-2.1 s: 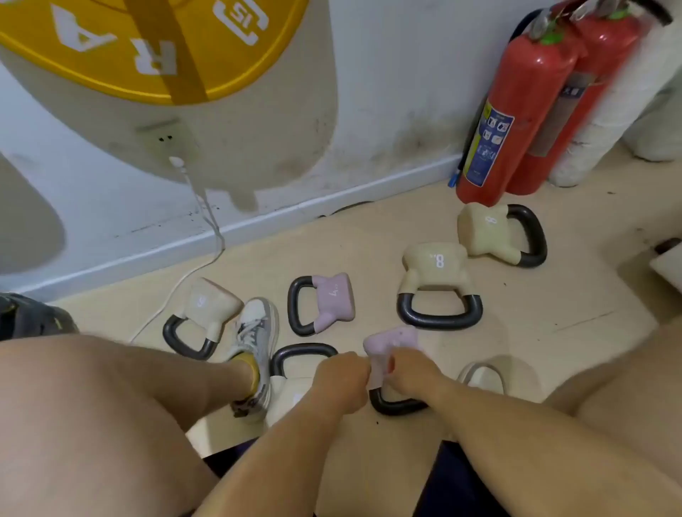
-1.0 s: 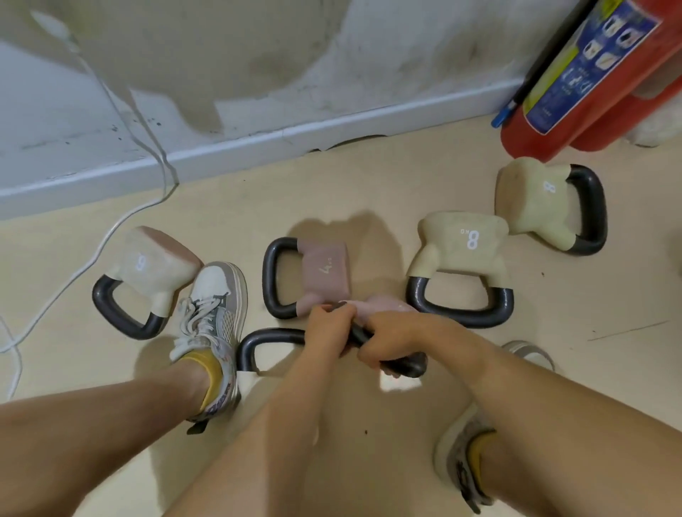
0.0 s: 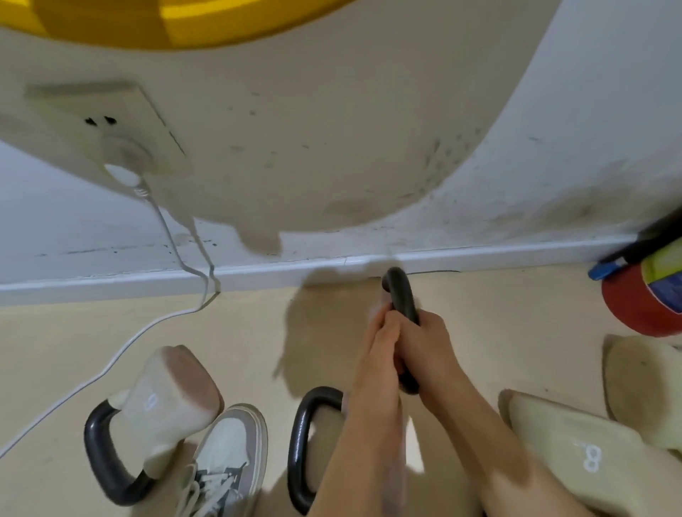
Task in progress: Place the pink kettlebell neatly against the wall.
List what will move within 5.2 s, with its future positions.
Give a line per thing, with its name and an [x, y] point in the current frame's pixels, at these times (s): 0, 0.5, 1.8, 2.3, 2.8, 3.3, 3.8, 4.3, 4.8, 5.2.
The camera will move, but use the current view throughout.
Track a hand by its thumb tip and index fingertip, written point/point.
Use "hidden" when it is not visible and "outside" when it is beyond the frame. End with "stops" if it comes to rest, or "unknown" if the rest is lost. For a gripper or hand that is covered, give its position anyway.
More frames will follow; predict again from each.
pink kettlebell: [399, 325] [386, 319] [345, 288] [345, 288] [344, 289] [345, 302] stops
pink kettlebell: [330, 442] [330, 442] [330, 442] [330, 442] [330, 442] [330, 442] [349, 450] [419, 456] [415, 479] [447, 335]
left hand: [399, 319]/[424, 308] [332, 334]/[352, 335] [352, 270]/[363, 288] [349, 269]/[356, 282] [350, 269]/[355, 280] [309, 371]/[320, 368] [312, 451]/[321, 410] [384, 438]/[414, 398] [432, 490]/[422, 479] [445, 312]/[441, 315]
right hand: [385, 325]/[378, 335] [369, 329]/[375, 342] [326, 305]/[331, 298] [332, 297]/[338, 273] [328, 303]/[333, 297] [349, 343]/[359, 336] [359, 430]/[355, 413] [439, 440]/[414, 424] outside [449, 350]/[472, 367]

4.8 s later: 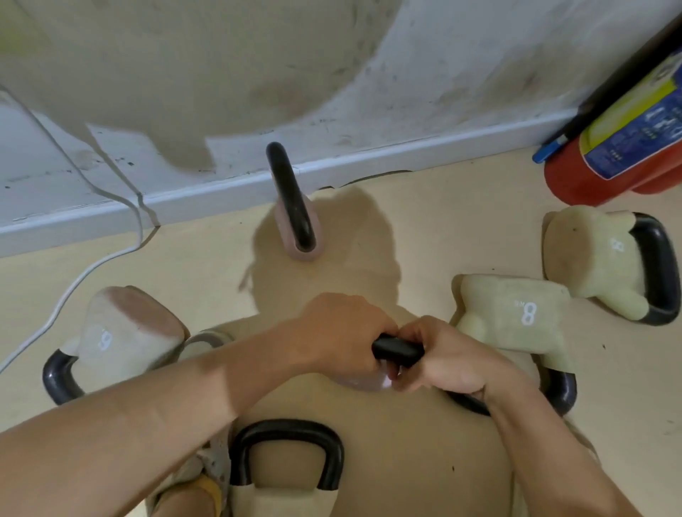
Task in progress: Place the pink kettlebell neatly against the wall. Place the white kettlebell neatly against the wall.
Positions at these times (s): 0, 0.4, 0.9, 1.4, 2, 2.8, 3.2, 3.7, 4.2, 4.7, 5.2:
pink kettlebell: [378, 357] [396, 225] [373, 216] [344, 192] [345, 200] [346, 200] [350, 202] stops
left hand: [391, 358]/[382, 352] [393, 198]/[388, 200] [376, 187]/[374, 186] [352, 185]/[362, 170] [282, 166]/[275, 142] [300, 193]/[301, 180] [300, 192]/[302, 177] [301, 191]/[301, 180] [298, 192]/[299, 183] [294, 206]/[291, 224] [89, 268]/[148, 276]
right hand: [402, 389]/[396, 380] [398, 233]/[420, 245] [368, 228]/[375, 222] [339, 224]/[340, 224] [344, 230]/[353, 232] [334, 156]/[338, 187] [335, 160]/[342, 189] [337, 161]/[349, 189] [336, 161]/[351, 190] [336, 165]/[353, 186] [342, 282]/[342, 266]

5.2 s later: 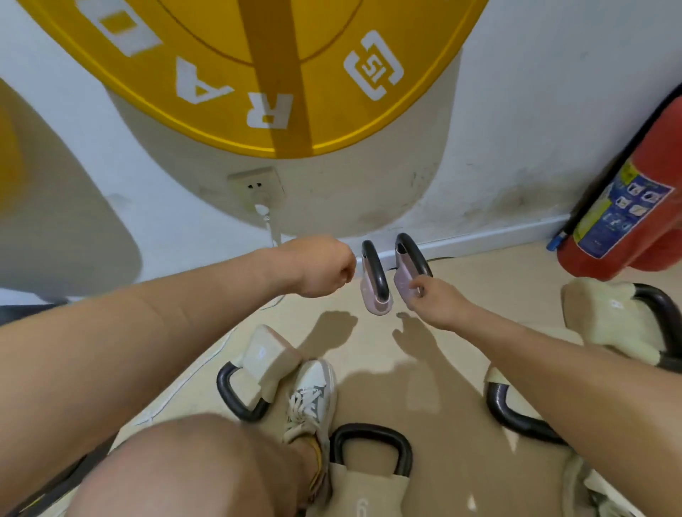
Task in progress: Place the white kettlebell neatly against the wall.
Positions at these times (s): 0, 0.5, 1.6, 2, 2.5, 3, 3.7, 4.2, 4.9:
white kettlebell marked 6: [368, 480] [368, 480] [374, 498] [339, 493] [339, 366] [350, 333] [344, 348] [334, 305] [338, 299]
left hand: [335, 269]/[341, 279] [399, 429]/[416, 412] [386, 431]/[386, 440] [345, 413]/[345, 413] [336, 340]/[335, 350] [348, 312]/[342, 318] [352, 302]/[347, 305] [338, 269]/[333, 268] [340, 264]/[337, 267]
right hand: [409, 297]/[408, 294] [427, 421]/[409, 434] [405, 449]/[400, 445] [344, 434]/[355, 434] [329, 365]/[337, 372] [367, 265]/[378, 255] [365, 262]/[368, 277] stops

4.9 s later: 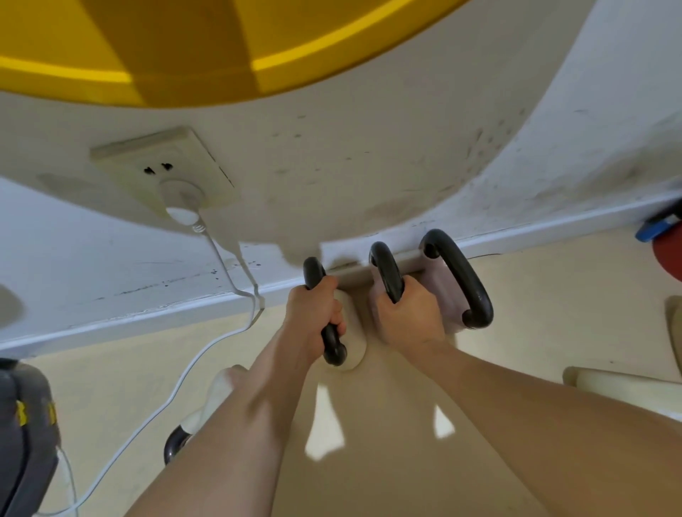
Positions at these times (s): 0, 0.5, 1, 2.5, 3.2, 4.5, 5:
pink kettlebell: [386, 288] [385, 289] [514, 299] stops
pink kettlebell: [452, 284] [452, 284] [445, 286] [471, 290] stops
white kettlebell marked 6: [336, 320] [336, 322] [335, 328] [358, 332] stops
beige kettlebell marked 8: [629, 392] [629, 392] [629, 392] [629, 392] [626, 437] [644, 360] [604, 345]
left hand: [338, 287]/[334, 295] [325, 278]/[316, 285] [325, 294]/[324, 264] [429, 327]/[446, 295] outside [669, 422]/[657, 410] [630, 320]/[643, 316]
right hand: [377, 281]/[383, 301] [377, 281]/[383, 301] [464, 293]/[467, 285] [512, 374]/[509, 338] outside outside outside

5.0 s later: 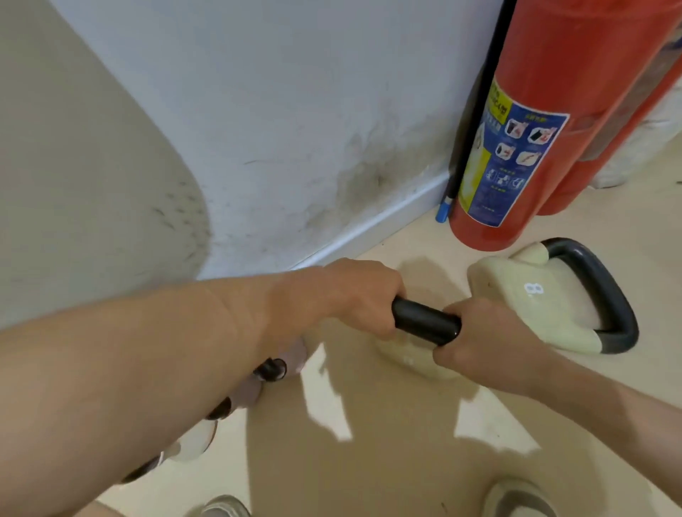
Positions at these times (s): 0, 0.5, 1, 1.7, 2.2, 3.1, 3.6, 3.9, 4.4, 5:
beige kettlebell marked 8: [418, 336] [334, 303] [321, 299] [330, 297] [334, 301] [329, 297] [336, 295] [334, 290] [335, 303] [322, 310]
left hand: [385, 325]/[392, 319] [298, 272]/[307, 274] [285, 280]/[300, 277] [301, 268]/[311, 272] [306, 266]/[314, 266] [300, 275]/[331, 282] [324, 260]/[334, 274] [320, 260]/[335, 278] [136, 442]/[164, 442] outside
right hand: [439, 348]/[442, 346] [336, 310]/[342, 316] [323, 308]/[335, 313] [326, 313]/[331, 314] [326, 308]/[336, 309] [311, 318]/[318, 325] [318, 315]/[325, 323] [323, 315]/[328, 323] [348, 358]/[346, 337] outside

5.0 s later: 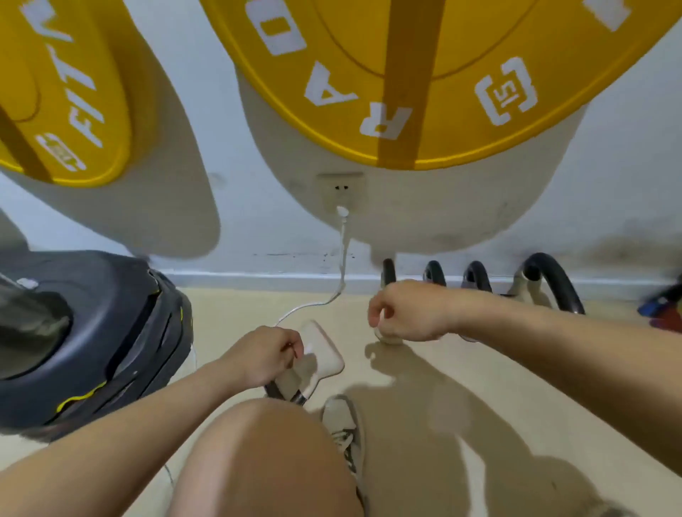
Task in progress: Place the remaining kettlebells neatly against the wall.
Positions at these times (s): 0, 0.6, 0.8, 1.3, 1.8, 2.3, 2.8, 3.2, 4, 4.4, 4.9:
white kettlebell marked 6: [306, 365] [308, 361] [312, 362] [321, 343] [357, 316] [367, 311] [359, 302] [352, 302] stops
left hand: [282, 352]/[299, 361] [281, 383]/[268, 382] [279, 386]/[270, 385] [298, 361]/[292, 370] [336, 288]/[342, 293] [362, 285]/[366, 293] [353, 273]/[358, 282] [348, 269]/[354, 277] [345, 268]/[355, 280] [345, 268]/[356, 279] [348, 287]/[346, 278]
right hand: [382, 319]/[373, 326] [280, 405]/[277, 393] [290, 404]/[281, 391] [295, 372]/[296, 381] [342, 308]/[344, 309] [348, 297]/[341, 296] [341, 285]/[339, 289] [333, 292]/[332, 292] [386, 287]/[387, 290] stops

